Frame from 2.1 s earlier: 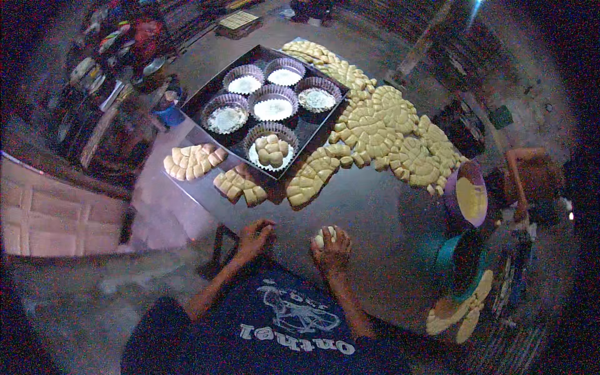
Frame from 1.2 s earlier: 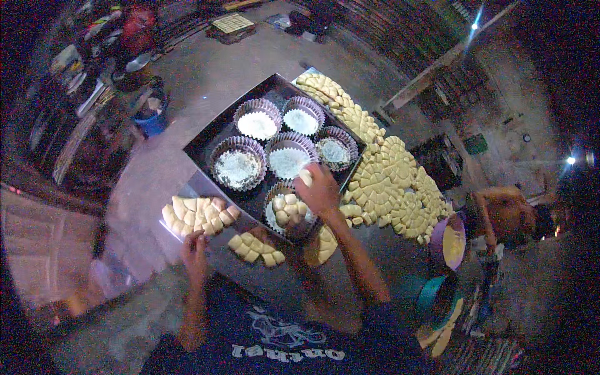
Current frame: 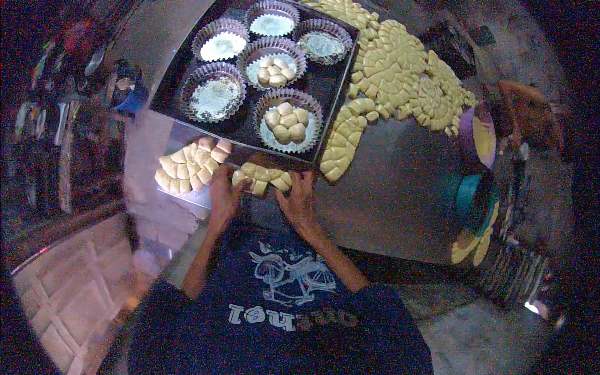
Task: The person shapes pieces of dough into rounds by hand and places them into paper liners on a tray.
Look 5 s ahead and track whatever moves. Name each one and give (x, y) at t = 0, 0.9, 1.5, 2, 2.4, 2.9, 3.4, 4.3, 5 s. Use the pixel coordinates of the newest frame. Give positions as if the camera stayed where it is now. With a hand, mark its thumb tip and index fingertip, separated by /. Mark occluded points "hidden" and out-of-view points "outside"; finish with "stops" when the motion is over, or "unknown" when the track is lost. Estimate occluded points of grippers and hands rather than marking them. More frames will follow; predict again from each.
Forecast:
dough piece with dark filling: (284, 182) (394, 158) (394, 158) (394, 158) (394, 158) (394, 158) (445, 155) (402, 189) (457, 216)
dough piece with yellow filling: (277, 184) (387, 157) (387, 157) (387, 157) (387, 157) (387, 157) (382, 154) hidden (387, 182)
small dough piece: (262, 175) (262, 175) (273, 212) (407, 199) (412, 178) (421, 162) stops
small dough piece: (258, 187) (247, 184) (258, 213) (373, 202) (390, 158) stops
small dough piece: (239, 177) (238, 184) (247, 216) (355, 200) (349, 177) hidden hidden (367, 182) (367, 182)
left hand: (247, 179)/(234, 169) (248, 187)/(237, 184) (257, 218)/(249, 215) (360, 206)/(352, 198) (351, 175)/(342, 168) (369, 174)/(365, 162) (377, 155)/(377, 144) (423, 179)/(419, 170) (451, 250)/(457, 246)
right hand: (278, 191)/(291, 171) (351, 166)/(363, 159) (271, 220)/(267, 207) (396, 205)/(403, 196) (407, 180)/(410, 172) (395, 169)/(399, 154) (441, 159)/(444, 151) (402, 191)/(406, 181) (429, 236)/(434, 222)

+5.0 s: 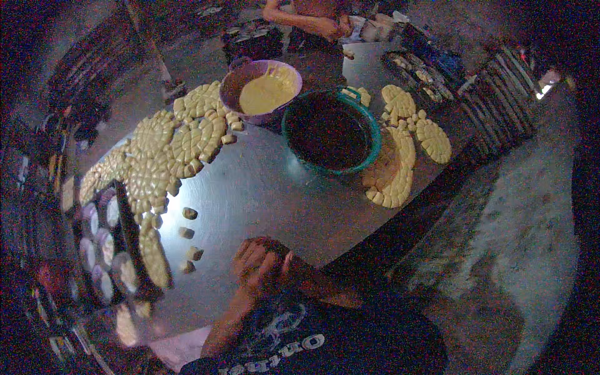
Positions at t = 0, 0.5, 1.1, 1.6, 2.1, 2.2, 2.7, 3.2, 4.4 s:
dough piece with dark filling: (280, 203) (344, 163) (328, 164) (329, 168) (319, 153) (300, 155) (254, 218) (243, 228) (234, 238)
left hand: (285, 255)/(278, 248) (249, 254)/(252, 250) (202, 282)/(201, 279) (205, 282)/(207, 279) (218, 275)/(219, 272) (223, 269)/(226, 265) (242, 237)/(253, 233) (235, 232)/(238, 228) (232, 243)/(235, 236)
right hand: (274, 253)/(269, 235) (350, 172)/(347, 150) (330, 165)/(316, 164) (332, 167)/(319, 167) (321, 153)/(308, 146) (306, 159)/(289, 141) (264, 229)/(254, 191) (268, 236)/(253, 232) (237, 241)/(236, 228)

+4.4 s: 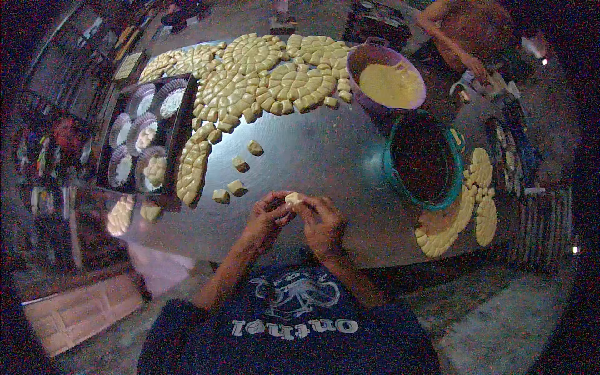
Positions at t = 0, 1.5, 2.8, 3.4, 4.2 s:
dough piece with dark filling: (293, 200) (294, 220) (300, 196) stops
dough piece with yellow filling: (236, 187) (236, 187) (235, 187) (288, 210) hidden
left hand: (288, 203)/(292, 197) (285, 212)/(278, 202) (236, 191)/(229, 183) (274, 196)/(275, 194) (339, 226)/(332, 214)
right hand: (298, 206)/(303, 193) (295, 216)/(296, 217) (289, 213)/(288, 205) (296, 213)/(293, 201) (323, 218)/(323, 204)

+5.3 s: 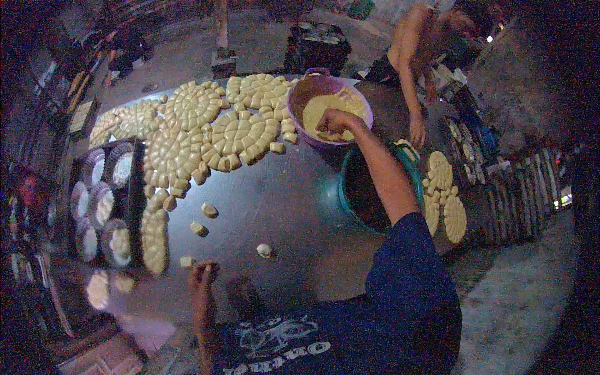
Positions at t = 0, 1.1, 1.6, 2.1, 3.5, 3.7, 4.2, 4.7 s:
dough piece with yellow filling: (323, 127) (276, 201) (262, 240) (252, 261) (249, 249) (248, 256) (250, 266) (262, 272)
left hand: (210, 269)/(213, 267) (256, 237)/(270, 226) (240, 251)/(250, 250) (253, 262)/(247, 256) (250, 248)/(248, 237) (242, 249)/(249, 242) (244, 262)/(247, 256) (253, 270)/(257, 267)
right hand: (330, 132)/(319, 130) (287, 215)/(277, 171) (280, 243)/(278, 218) (272, 262)/(263, 251) (262, 245)/(259, 236) (258, 263)/(248, 255) (258, 271)/(252, 261) (267, 272)/(263, 262)

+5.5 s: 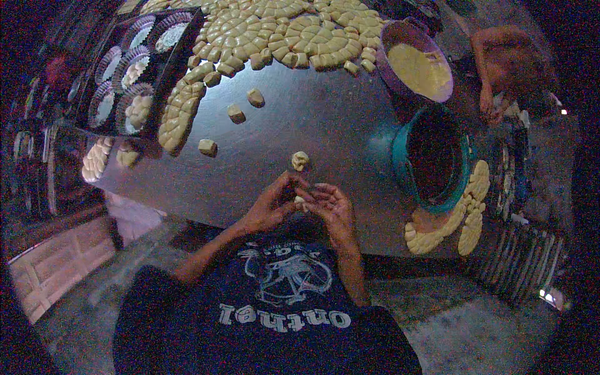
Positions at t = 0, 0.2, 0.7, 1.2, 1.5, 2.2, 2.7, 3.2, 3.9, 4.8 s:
dough piece with dark filling: (300, 160) (300, 160) (298, 156) (293, 159) (294, 167) (299, 180) (292, 164) (287, 164) hidden (287, 165)
dough piece with yellow filling: (300, 202) (309, 197) (337, 171) (337, 171) (337, 171) (337, 171) (337, 171) (338, 171) (345, 166) (319, 184)
left hand: (304, 203)/(304, 189) (304, 191)/(309, 178) (298, 159)/(300, 151) (294, 162)/(293, 157) (291, 161)/(292, 159) (292, 178)/(293, 176) (281, 170)/(280, 151) (284, 172)/(286, 158) (316, 165)/(317, 156) (309, 184)/(310, 180)
right hand: (311, 202)/(310, 192) (314, 204)/(313, 195) (320, 177)/(325, 164) (302, 168)/(305, 161) (292, 179)/(295, 168) (304, 178)/(302, 178) (300, 172)/(299, 161) (344, 177)/(353, 163) (345, 172)/(351, 163) (324, 185)/(324, 173)

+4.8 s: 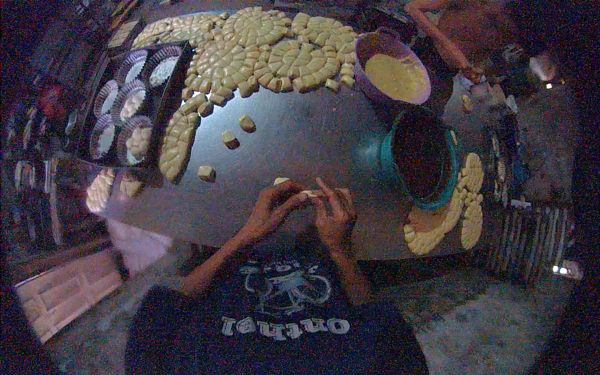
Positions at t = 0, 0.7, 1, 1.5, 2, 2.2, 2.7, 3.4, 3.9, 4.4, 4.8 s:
dough piece with yellow filling: (312, 194) (294, 217) (292, 208) (289, 193) (291, 193) stops
small dough piece: (247, 124) (247, 124) (247, 124) (247, 124) (247, 124) (247, 124) (277, 137) (310, 165) (334, 163) (376, 54) (362, 54)
left hand: (304, 196)/(304, 193) (294, 219)/(295, 207) (276, 224)/(275, 207) (269, 195)/(267, 185) (271, 181)/(268, 171) (251, 136)/(244, 128) (273, 138)/(271, 140) (308, 154)/(302, 135) (331, 169)/(326, 154) (238, 165)/(240, 166) (233, 165)/(237, 164)
right hand: (318, 196)/(316, 184) (304, 216)/(304, 208) (288, 228)/(286, 214) (297, 202)/(291, 195) (292, 206)/(294, 195) (302, 194)/(304, 183) (279, 145)/(281, 136) (312, 172)/(313, 158) (325, 159)/(322, 137) (369, 54)/(369, 48) (368, 51)/(369, 45)

